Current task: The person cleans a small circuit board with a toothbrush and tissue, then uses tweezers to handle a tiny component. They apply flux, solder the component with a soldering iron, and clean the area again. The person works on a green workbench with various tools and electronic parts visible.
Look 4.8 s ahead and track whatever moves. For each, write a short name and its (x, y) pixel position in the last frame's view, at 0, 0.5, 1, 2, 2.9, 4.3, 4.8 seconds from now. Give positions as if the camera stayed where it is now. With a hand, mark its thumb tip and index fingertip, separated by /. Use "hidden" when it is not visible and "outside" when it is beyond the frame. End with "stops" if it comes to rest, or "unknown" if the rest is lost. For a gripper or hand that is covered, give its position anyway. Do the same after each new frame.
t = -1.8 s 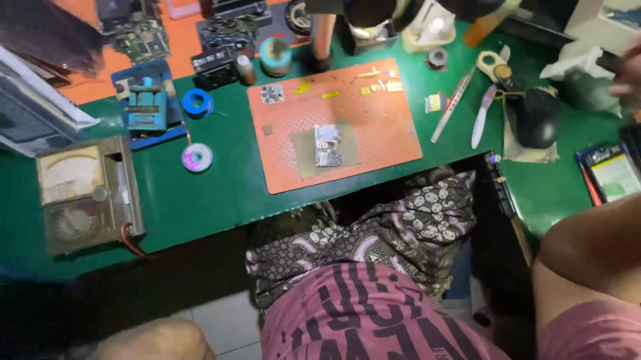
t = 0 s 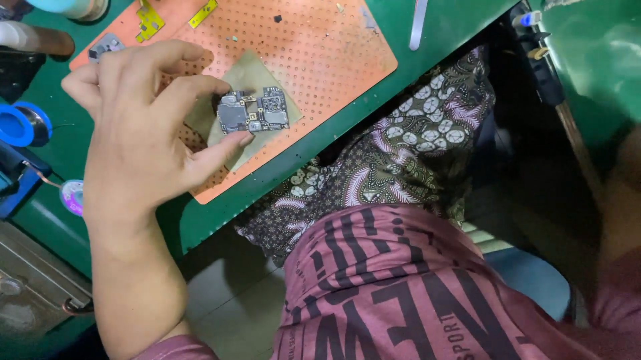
small phone circuit board: (253, 110) (238, 128) (170, 143) (197, 150) (208, 143) (212, 156) (220, 157)
purple and white toothbrush: (418, 22) (436, 25) (455, 29) (320, 127) (321, 131) (320, 166) (314, 160)
left hand: (253, 136)/(219, 92) (240, 148)/(218, 94) (195, 161)/(169, 125) (228, 178)/(201, 150) (230, 187)/(201, 128) (243, 176)/(224, 163) (242, 179)/(223, 163)

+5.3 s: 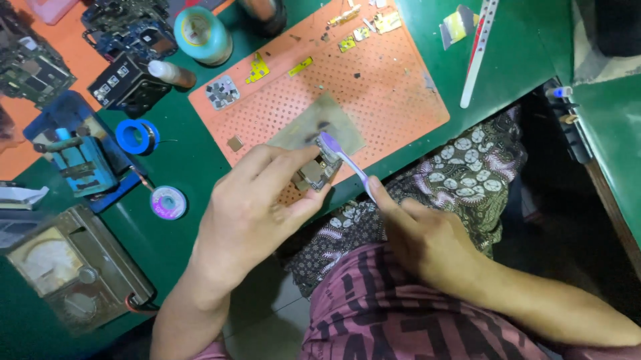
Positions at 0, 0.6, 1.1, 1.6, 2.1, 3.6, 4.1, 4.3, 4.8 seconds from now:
small phone circuit board: (317, 170) (312, 166) (318, 172) (317, 171) (316, 166) (298, 115) (303, 125) (303, 125) (330, 151)
purple and white toothbrush: (364, 177) (356, 177) (371, 183) (383, 185) (370, 176) (549, 3) stops
crumpled white tissue: hidden hidden hidden hidden hidden outside outside outside (351, 161)
left hand: (319, 182)/(315, 154) (320, 188)/(310, 133) (323, 195)/(305, 122) (319, 198)/(303, 120) (315, 194)/(295, 113) (290, 133)/(259, 104) (301, 148)/(275, 115) (299, 149)/(275, 118) (328, 167)/(311, 136)
right hand: (395, 223)/(374, 185) (394, 221)/(368, 185) (411, 237)/(387, 191) (421, 226)/(397, 189) (413, 218)/(382, 184) outside outside outside (395, 163)/(372, 123)

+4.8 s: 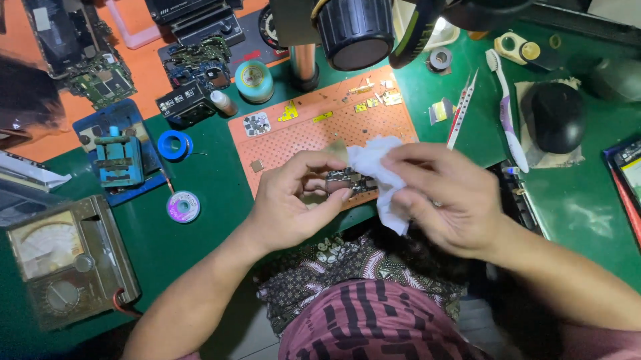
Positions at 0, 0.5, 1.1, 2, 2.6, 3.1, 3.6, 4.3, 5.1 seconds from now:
small phone circuit board: (351, 181) (377, 179) (371, 184) (367, 185) (357, 185) (348, 196) (347, 200) hidden hidden
crumpled white tissue: (383, 178) (393, 214) (370, 200) (368, 197) (370, 194) (381, 183) (387, 180) (360, 219) (196, 203)
red and silver tweezers: (462, 110) (462, 110) (462, 110) (462, 110) (462, 110) (462, 110) (462, 110) (462, 110) (456, 134)
left hand: (346, 194)/(339, 167) (373, 252)/(367, 156) (357, 199)/(353, 203) (357, 197)/(350, 203) (357, 210)/(356, 191) (357, 223)/(334, 147) (356, 228)/(324, 141) (350, 222)/(365, 197) (206, 216)/(180, 187)
right hand: (403, 194)/(388, 164) (388, 196)/(399, 190) (371, 199)/(379, 197) (367, 198)/(374, 203) (369, 201)/(368, 200) (399, 172)/(381, 165) (407, 167)/(394, 162) (385, 208)/(372, 196) (476, 108)/(466, 105)

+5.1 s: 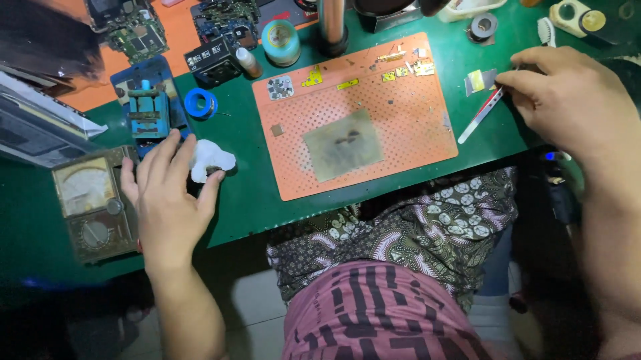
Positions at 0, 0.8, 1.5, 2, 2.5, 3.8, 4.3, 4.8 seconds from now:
red and silver tweezers: (485, 110) (475, 138) (467, 126) (465, 125) (428, 142) (269, 99) (297, 100) (291, 137)
left hand: (219, 172)/(195, 141) (330, 131)/(343, 113) (331, 118)/(343, 103) (332, 120)/(343, 102) (325, 123)/(339, 94) (331, 116)/(328, 103) (327, 111)/(322, 108) (332, 138)/(327, 131)
right hand: (511, 82)/(500, 78) (437, 146)/(436, 128) (434, 137)/(438, 127) (434, 136)/(438, 128) (390, 152)/(396, 141) (579, 96)/(590, 120) unknown

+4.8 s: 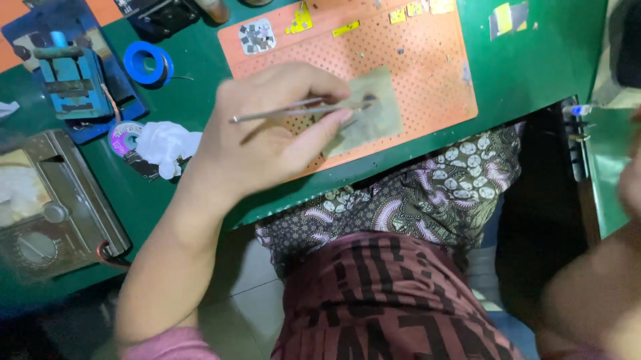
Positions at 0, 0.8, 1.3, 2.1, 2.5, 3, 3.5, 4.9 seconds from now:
purple and white toothbrush: hidden (461, 151) (439, 145) (404, 146) (405, 152) (418, 146) (419, 144) (405, 152)
red and silver tweezers: (292, 110) (310, 135) (311, 140) (313, 154) (313, 155) (312, 153) (310, 149) (320, 163)
left hand: (350, 110)/(344, 100) (347, 127)/(340, 115) (347, 127)/(341, 117) (336, 134)/(342, 129) (337, 135)/(344, 129) (348, 142)/(339, 129) (350, 136)/(338, 122) (350, 146)/(344, 138)

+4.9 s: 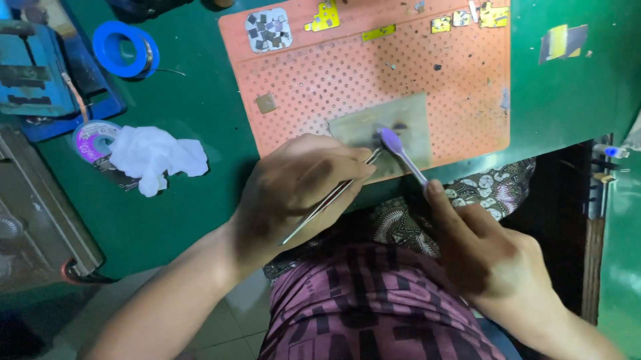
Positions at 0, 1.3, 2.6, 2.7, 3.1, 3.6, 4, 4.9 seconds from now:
purple and white toothbrush: (420, 177) outside outside stops
crumpled white tissue: (156, 156) (156, 156) (156, 156) (156, 156) (151, 158) (361, 183) (374, 219) (363, 124)
red and silver tweezers: (332, 197) (356, 197) (510, 151) (503, 157) (508, 164) (520, 287) (540, 289) (599, 160)
left hand: (366, 179)/(364, 173) (357, 200)/(360, 183) (358, 123)/(341, 131) (353, 122)/(335, 122) (165, 186)/(156, 169) (348, 211)/(347, 182) (385, 228)/(373, 205) (376, 155)/(394, 130)
right hand: (454, 243)/(436, 189) (637, 68)/outside (530, 146)/(487, 132) (518, 149)/(480, 137) (527, 158)/(486, 146) (531, 310)/(489, 265) (535, 289)/(486, 273) (636, 141)/(558, 127)

